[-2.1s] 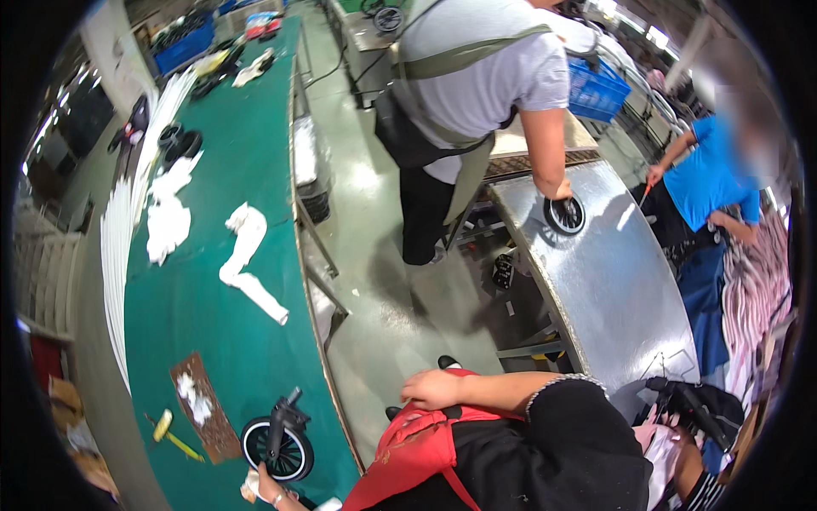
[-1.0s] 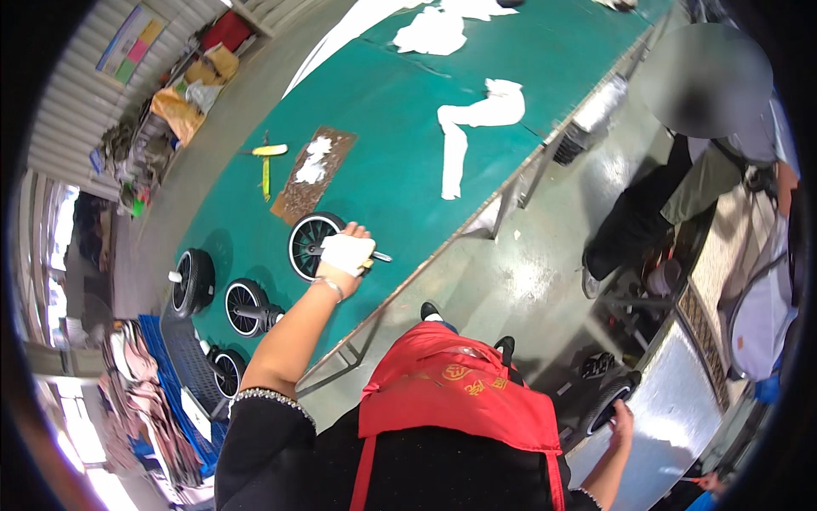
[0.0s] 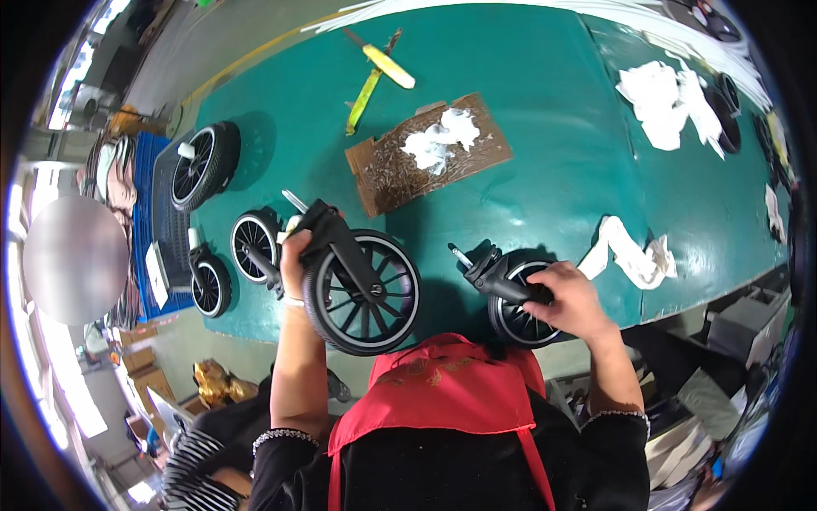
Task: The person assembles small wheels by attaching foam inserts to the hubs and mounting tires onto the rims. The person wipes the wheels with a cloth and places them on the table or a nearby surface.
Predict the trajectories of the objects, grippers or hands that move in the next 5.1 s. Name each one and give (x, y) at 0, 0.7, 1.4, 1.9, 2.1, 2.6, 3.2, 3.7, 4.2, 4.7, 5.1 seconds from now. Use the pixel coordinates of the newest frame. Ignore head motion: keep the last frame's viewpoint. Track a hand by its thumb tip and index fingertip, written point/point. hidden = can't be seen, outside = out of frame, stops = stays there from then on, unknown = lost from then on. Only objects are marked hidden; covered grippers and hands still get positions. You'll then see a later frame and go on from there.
small black caster wheel with fork: (360, 289) (392, 321) (394, 275) (327, 323) (356, 333) (295, 213) (311, 252) (347, 343) (357, 359) (362, 360) (360, 367)
small black caster wheel with fork: (523, 296) (527, 296) (527, 296) (527, 296) (527, 296) (527, 296) (527, 296) (527, 296) (516, 308) (531, 300) (535, 223)
long white cloth strip: (623, 249) (576, 215) (319, 336) (555, 305) (529, 302) (553, 299) (545, 298) (574, 298) (628, 260) stops
left hand: (306, 235)/(331, 212) (346, 261)/(374, 258) (284, 259)/(299, 250) (276, 291)/(278, 267) (325, 291)/(321, 268) (377, 193)/(362, 139) (367, 203)/(351, 162) (352, 314)/(338, 285) (365, 334)/(343, 309) (361, 345)/(337, 323) (356, 346)/(332, 323)
right hand: (536, 300)/(545, 272) (563, 219)/(567, 203) (367, 377)/(328, 366) (625, 277)/(641, 255) (566, 283)/(572, 265) (635, 273)/(654, 262) (539, 263)/(546, 243) (529, 326)/(525, 306) (517, 301)/(534, 248) (500, 273)/(527, 236) (489, 202)/(519, 195)

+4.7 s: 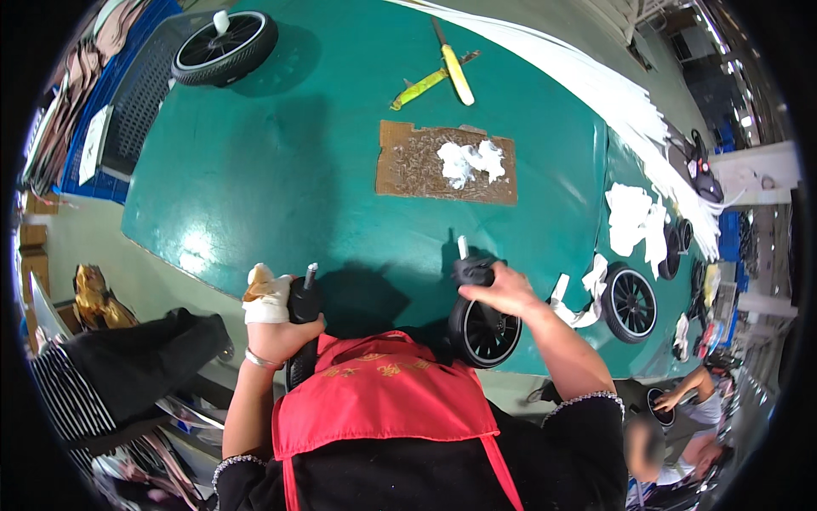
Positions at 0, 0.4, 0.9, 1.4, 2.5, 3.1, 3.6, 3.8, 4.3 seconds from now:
small black caster wheel with fork: (304, 335) (299, 339) (300, 344) (241, 278) (231, 223) stops
small black caster wheel with fork: (485, 324) (520, 263) (499, 266) (421, 310) (313, 298) stops
large black spoked wheel: (629, 303) (629, 303) (629, 303) (629, 303) (603, 284) (400, 164) (400, 149) (385, 151) (380, 184)
large black spoked wheel: hidden hidden (659, 271) (659, 271) (659, 271) (659, 271) (659, 271) (659, 271) (639, 278)
left hand: (317, 318)/(297, 286) (310, 317)/(291, 284) (317, 323)/(296, 296) (280, 232)/(255, 209) (549, 268)/(539, 231) (368, 212)/(382, 206) (365, 181)/(378, 188) (351, 189)/(368, 189) (395, 263)/(400, 245)
right hand: (466, 292)/(491, 270) (485, 229)/(504, 234) (468, 225)/(479, 235) (404, 298)/(420, 259) (594, 320)/(593, 314) (538, 298)/(525, 267) (550, 279)/(542, 259) (605, 276)/(607, 264) (636, 300)/(628, 299)

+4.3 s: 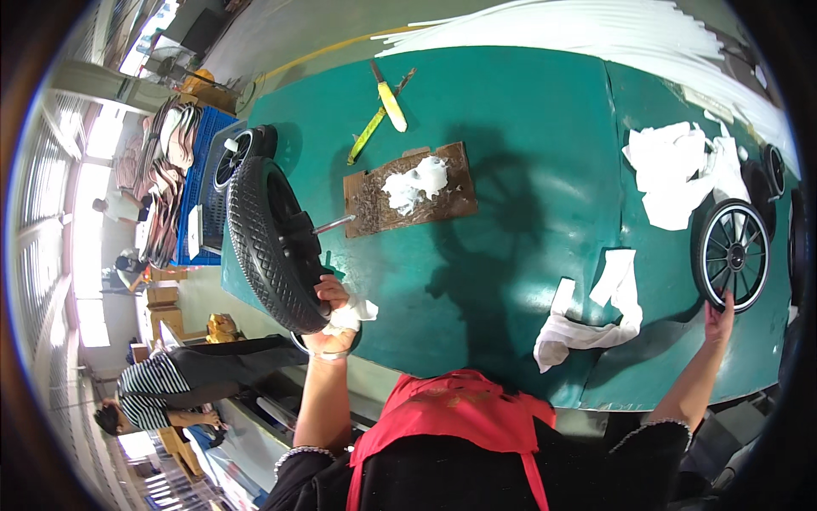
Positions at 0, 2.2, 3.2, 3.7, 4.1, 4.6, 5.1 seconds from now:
large black spoked wheel: (277, 243) (403, 305) stops
large black spoked wheel: (733, 255) (568, 304) stops
white foam sleeve: hidden hidden hidden hidden hidden (248, 178) (216, 253)
left hand: (309, 289)/(320, 276) (391, 378)/(388, 374) (221, 243)/(221, 238) (274, 208)/(275, 203) (283, 200)/(286, 201) (243, 201)/(247, 203) (200, 264)/(206, 251)
right hand: (732, 290)/(723, 290) (547, 357)/(554, 344) (223, 231)/(220, 223) (272, 195)/(277, 180) (280, 193)/(280, 184) (249, 183)/(254, 181) (214, 261)/(217, 256)

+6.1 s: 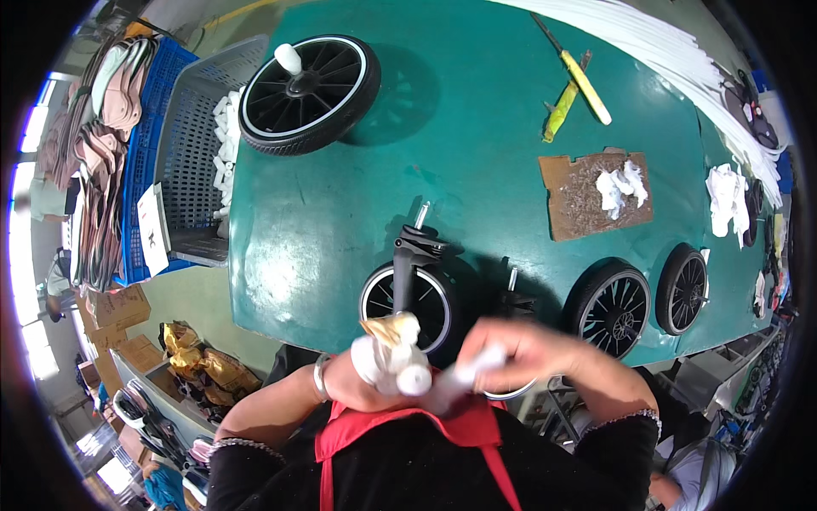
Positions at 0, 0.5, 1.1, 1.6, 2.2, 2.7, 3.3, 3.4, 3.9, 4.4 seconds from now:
small black caster wheel with fork: (511, 330) (511, 330) (511, 330) (511, 330) (511, 330) (511, 330) (536, 344) (536, 343) (540, 333) (547, 349)
white foam sleeve: (483, 363) (439, 190) (428, 182) (419, 194) (406, 228) (384, 210) stops
white foam sleeve: (384, 333) (439, 272) (445, 288) (445, 284) (434, 293) (501, 285) (488, 232) (484, 236) (476, 264) (483, 294)
white foam sleeve: (412, 378) (477, 324) (481, 326) (471, 323) (468, 343) (451, 283) (542, 341) (541, 346) (556, 341) (549, 343)
white foam sleeve: (367, 325) (495, 310) (498, 305) (488, 307) (483, 332) (459, 341) hidden hidden hidden hidden
left hand: (412, 400)/(425, 382) (471, 323)/(487, 306) (458, 334)/(488, 319) (456, 336)/(469, 320) (455, 342)/(465, 330) (474, 304)/(470, 286) (540, 347)/(541, 324) (540, 354)/(539, 327) (532, 334)/(541, 309) (541, 354)/(539, 327)
right hand: (484, 370)/(468, 353) (436, 172)/(449, 185) (426, 199)/(443, 195) (413, 212)/(432, 207) (395, 248)/(410, 233) (504, 291)/(503, 262) (474, 221)/(478, 216) (468, 226)/(473, 222) (462, 265)/(464, 258) (488, 300)/(482, 268)

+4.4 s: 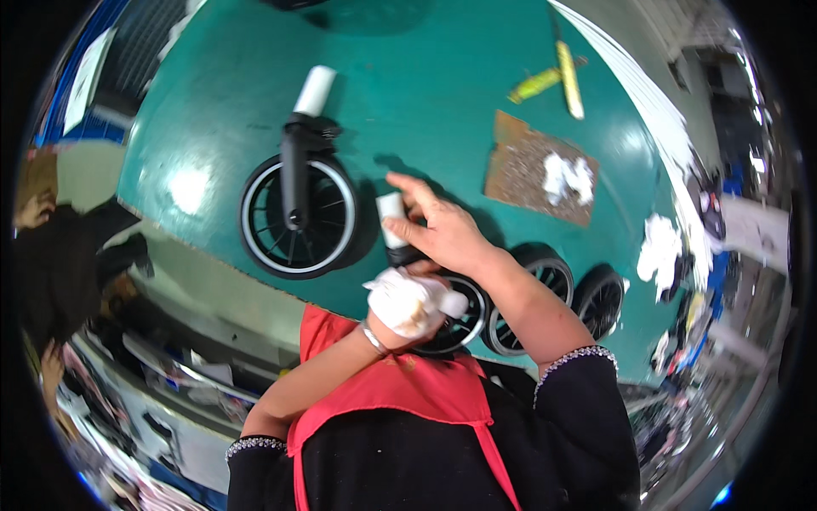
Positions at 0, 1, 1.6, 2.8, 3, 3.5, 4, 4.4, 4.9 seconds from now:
large black spoked wheel: (530, 300) (530, 300) (530, 300) (530, 300) (530, 300) (548, 296) (541, 240) (245, 88) (229, 87)
large black spoked wheel: (599, 303) (599, 303) (599, 303) (594, 303) (581, 290) (626, 331) (619, 325) (362, 185) (200, 61)
white foam sleeve: (452, 304) (550, 319) (561, 325) (561, 325) (561, 325) (591, 301) (559, 250) (421, 93) (229, 13)
white foam sleeve: hidden (445, 387) (489, 401) (606, 303) (595, 291) (596, 328) hidden hidden hidden
left hand: (440, 315)/(444, 284) (445, 411)/(451, 399) (478, 420)/(493, 396) (486, 344)/(488, 334) (471, 321)/(440, 324) (515, 306)/(511, 309) (508, 271)/(493, 268) (288, 171)/(291, 142) (196, 108)/(208, 94)
right hand: (395, 229)/(399, 192) (544, 311)/(555, 312) (480, 414)/(496, 391) (608, 318)/(617, 306) (586, 316)/(596, 310) (622, 349)/(631, 335) (548, 372)/(588, 364) (297, 305)/(328, 273) (179, 167)/(177, 121)

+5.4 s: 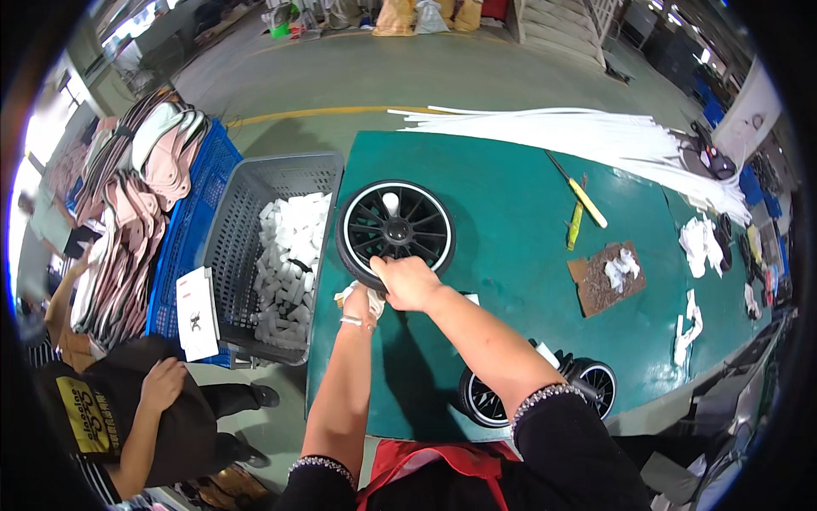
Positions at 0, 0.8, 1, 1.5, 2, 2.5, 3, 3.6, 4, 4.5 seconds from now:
small black caster wheel with fork: (588, 387) (545, 413) (473, 394) (468, 399) stops
white foam sleeve: (546, 355) (538, 345) (488, 326) (476, 326) stops
small black caster wheel with fork: hidden outside outside outside outside outside (658, 482) (604, 359) (648, 393) (636, 409)
left hand: (370, 272)/(376, 267) (443, 427)/(460, 392) (408, 413)/(433, 389) (474, 420)/(497, 407) (542, 499)/(554, 495) outside (602, 455)/(606, 452) (556, 334)/(547, 338) (615, 380)/(609, 365) (603, 390)/(608, 374)
right hand: (391, 291)/(384, 271) (530, 380)/(548, 368) (460, 358)/(487, 343) (525, 506)/(538, 505) outside outside (590, 501)/(613, 484) (582, 489)/(587, 478) outside/(605, 510) outside

